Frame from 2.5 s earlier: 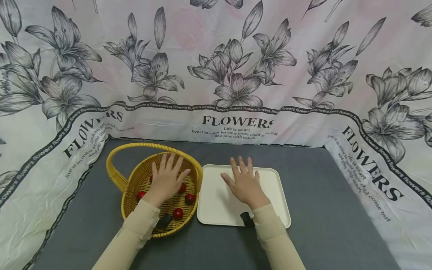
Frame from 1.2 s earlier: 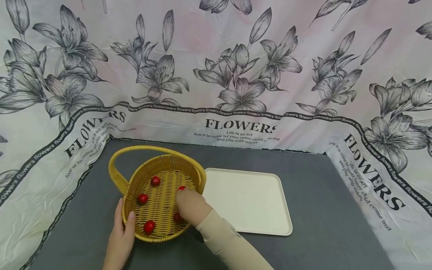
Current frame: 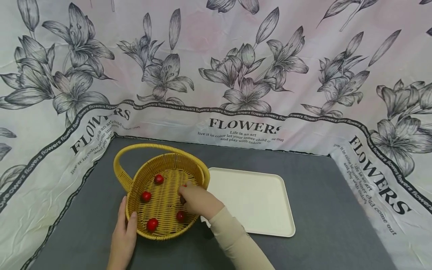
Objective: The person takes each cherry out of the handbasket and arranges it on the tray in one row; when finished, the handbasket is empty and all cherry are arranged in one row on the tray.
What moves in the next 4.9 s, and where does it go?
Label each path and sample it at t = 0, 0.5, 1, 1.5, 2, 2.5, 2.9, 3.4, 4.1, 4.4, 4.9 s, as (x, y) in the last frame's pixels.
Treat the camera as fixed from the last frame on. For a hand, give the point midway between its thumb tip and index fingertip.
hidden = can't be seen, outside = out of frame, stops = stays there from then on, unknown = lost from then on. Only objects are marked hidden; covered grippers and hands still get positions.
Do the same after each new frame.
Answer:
dark red cherry: (183, 200) (197, 209) (223, 189) (213, 178) stops
red cherry: (185, 189) (185, 189) (185, 189) (185, 189) (185, 189) (185, 189) (185, 189) (185, 190) (184, 191) (187, 194) (191, 199)
right hand: (186, 202) (198, 210) (226, 190) (216, 179) (215, 179) (215, 179) (223, 175) (176, 197) (188, 183) (186, 185) (169, 192)

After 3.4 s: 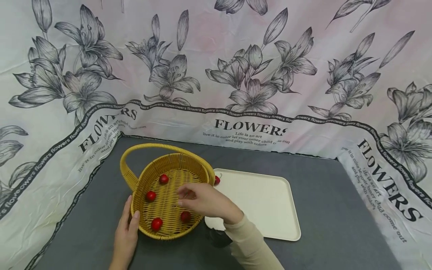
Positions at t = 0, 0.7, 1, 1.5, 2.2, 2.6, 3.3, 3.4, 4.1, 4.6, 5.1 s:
red cherry: (190, 191) (189, 192) (192, 195) (196, 200) (204, 209) (237, 189) (230, 181) (230, 182) stops
right hand: (181, 198) (193, 184) (191, 185) (174, 192) (206, 208) (237, 188) (233, 180) (232, 181) (232, 182) (229, 182) (181, 200)

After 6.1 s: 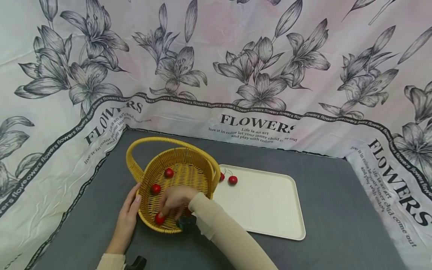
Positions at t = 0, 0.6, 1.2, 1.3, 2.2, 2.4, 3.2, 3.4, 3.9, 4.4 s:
red cherry: (159, 219) (160, 220) (203, 207) (212, 205) (255, 180) (249, 180) (244, 181) stops
right hand: (163, 215) (162, 216) (205, 204) (215, 202) (256, 179) (251, 178) (245, 180) (245, 181) (246, 180) (230, 193)

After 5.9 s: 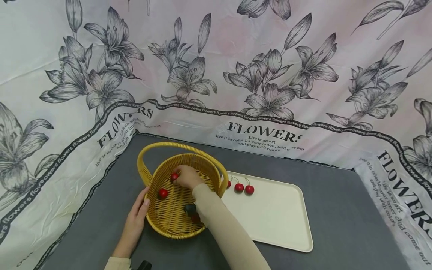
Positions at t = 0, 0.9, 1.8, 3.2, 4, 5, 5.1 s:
red cherry: (174, 177) (185, 193) (265, 204) (259, 191) stops
right hand: (177, 178) (187, 195) (265, 203) (265, 189) (230, 202) (168, 191) (167, 192)

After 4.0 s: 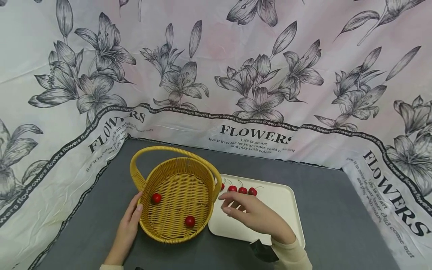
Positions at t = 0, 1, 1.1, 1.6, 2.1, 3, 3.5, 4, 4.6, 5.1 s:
red cherry: (156, 199) (155, 198) (155, 198) (155, 198) (162, 195) (232, 230) (268, 203) (266, 197) (266, 193) (265, 193)
right hand: (223, 203) (162, 194) (160, 195) (159, 197) (164, 196) (231, 229) (266, 200) (267, 195) (265, 193) (264, 192)

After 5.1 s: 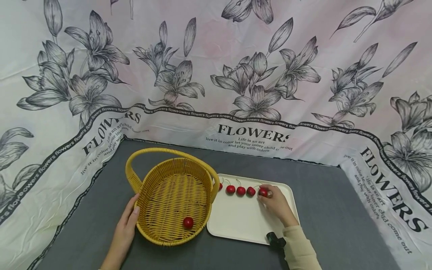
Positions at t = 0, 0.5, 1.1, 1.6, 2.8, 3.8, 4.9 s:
dark red cherry: (188, 223) (188, 223) (188, 223) (188, 223) (178, 230) (243, 224) (280, 199)
right hand: (262, 191) (265, 190) (194, 205) (183, 214) (178, 227) (244, 221) (280, 198)

